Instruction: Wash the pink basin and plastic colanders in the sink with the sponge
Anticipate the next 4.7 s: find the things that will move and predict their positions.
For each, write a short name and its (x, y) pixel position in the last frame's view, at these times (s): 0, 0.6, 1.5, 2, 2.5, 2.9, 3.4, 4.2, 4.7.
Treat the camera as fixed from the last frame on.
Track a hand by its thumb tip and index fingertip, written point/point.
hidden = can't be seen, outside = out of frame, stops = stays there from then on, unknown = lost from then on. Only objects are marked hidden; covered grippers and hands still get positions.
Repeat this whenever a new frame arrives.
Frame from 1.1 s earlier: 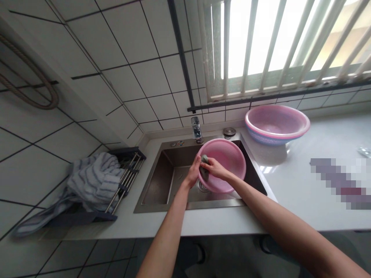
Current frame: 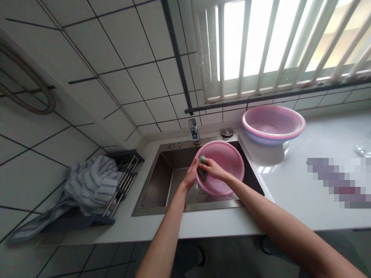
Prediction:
green scouring sponge: (202, 167) (206, 159) (202, 172) (204, 162) (204, 163) (201, 171) (206, 162) (203, 163) (200, 171)
right hand: (199, 163)/(201, 166) (202, 158)/(204, 161) (197, 172)/(201, 173) (199, 162)/(202, 165) (202, 160)/(205, 164) (197, 169)/(202, 172) (202, 160)/(204, 163) (198, 163)/(201, 165) (195, 170)/(199, 172)

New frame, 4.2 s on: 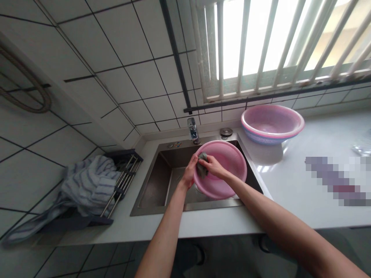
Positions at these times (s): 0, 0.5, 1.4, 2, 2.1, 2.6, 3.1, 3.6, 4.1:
green scouring sponge: (202, 163) (198, 171) (200, 163) (201, 164) (204, 160) (201, 170) (202, 166) (202, 166) (199, 170)
right hand: (197, 163)/(199, 165) (194, 170)/(198, 172) (198, 160)/(200, 163) (198, 161)/(201, 164) (200, 158)/(202, 161) (196, 167)/(200, 169) (197, 164)/(202, 168) (197, 164)/(199, 167) (195, 169)/(199, 172)

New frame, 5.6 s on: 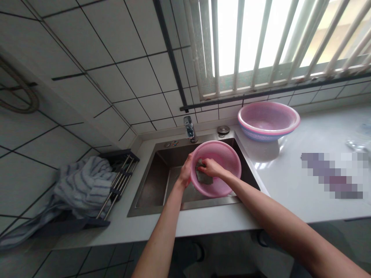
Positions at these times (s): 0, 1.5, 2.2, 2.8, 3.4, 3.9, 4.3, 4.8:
green scouring sponge: (202, 173) (198, 172) (199, 172) (199, 170) (202, 167) (202, 166) (198, 170) (199, 166)
right hand: (199, 167)/(200, 168) (192, 170)/(195, 171) (193, 170)/(195, 170) (193, 167)/(194, 168) (198, 162)/(198, 162) (198, 161)/(198, 162) (193, 168)/(195, 169) (194, 162)/(196, 165)

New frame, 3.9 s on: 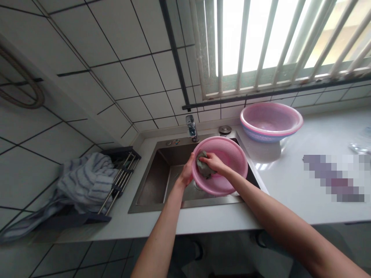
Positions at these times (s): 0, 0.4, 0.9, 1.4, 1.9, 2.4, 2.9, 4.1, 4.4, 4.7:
right hand: (199, 159)/(199, 161) (194, 167)/(196, 168) (196, 161)/(197, 164) (201, 155)/(201, 158) (197, 164)/(200, 166) (199, 156)/(199, 159) (197, 159)/(198, 162) (201, 157)/(202, 161) (203, 157)/(202, 160) (203, 159)/(202, 162)

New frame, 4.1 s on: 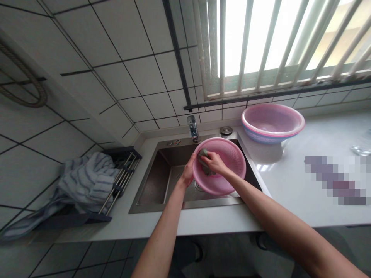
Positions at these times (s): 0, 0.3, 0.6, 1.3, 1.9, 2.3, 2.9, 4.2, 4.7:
green scouring sponge: (205, 161) (206, 163) (205, 165) (202, 166) (201, 164) (204, 163) (201, 168) (207, 159) (206, 162)
right hand: (202, 158)/(203, 161) (204, 157)/(203, 160) (205, 160)/(204, 163) (200, 161)/(202, 164) (197, 162)/(198, 165) (200, 157)/(200, 160) (197, 163)/(199, 165) (208, 152)/(206, 155) (205, 157)/(204, 160)

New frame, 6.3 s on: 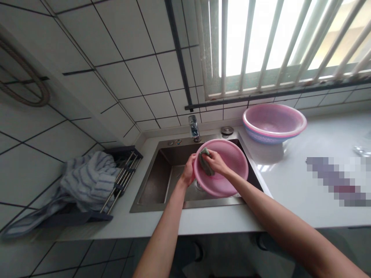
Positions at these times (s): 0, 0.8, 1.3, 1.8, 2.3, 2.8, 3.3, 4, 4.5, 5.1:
right hand: (203, 155)/(203, 158) (202, 157)/(202, 160) (202, 156)/(203, 159) (201, 159)/(201, 161) (202, 157)/(202, 159) (201, 157)/(201, 159) (199, 162)/(199, 164) (200, 162)/(200, 164) (207, 155)/(206, 157) (204, 162)/(203, 165)

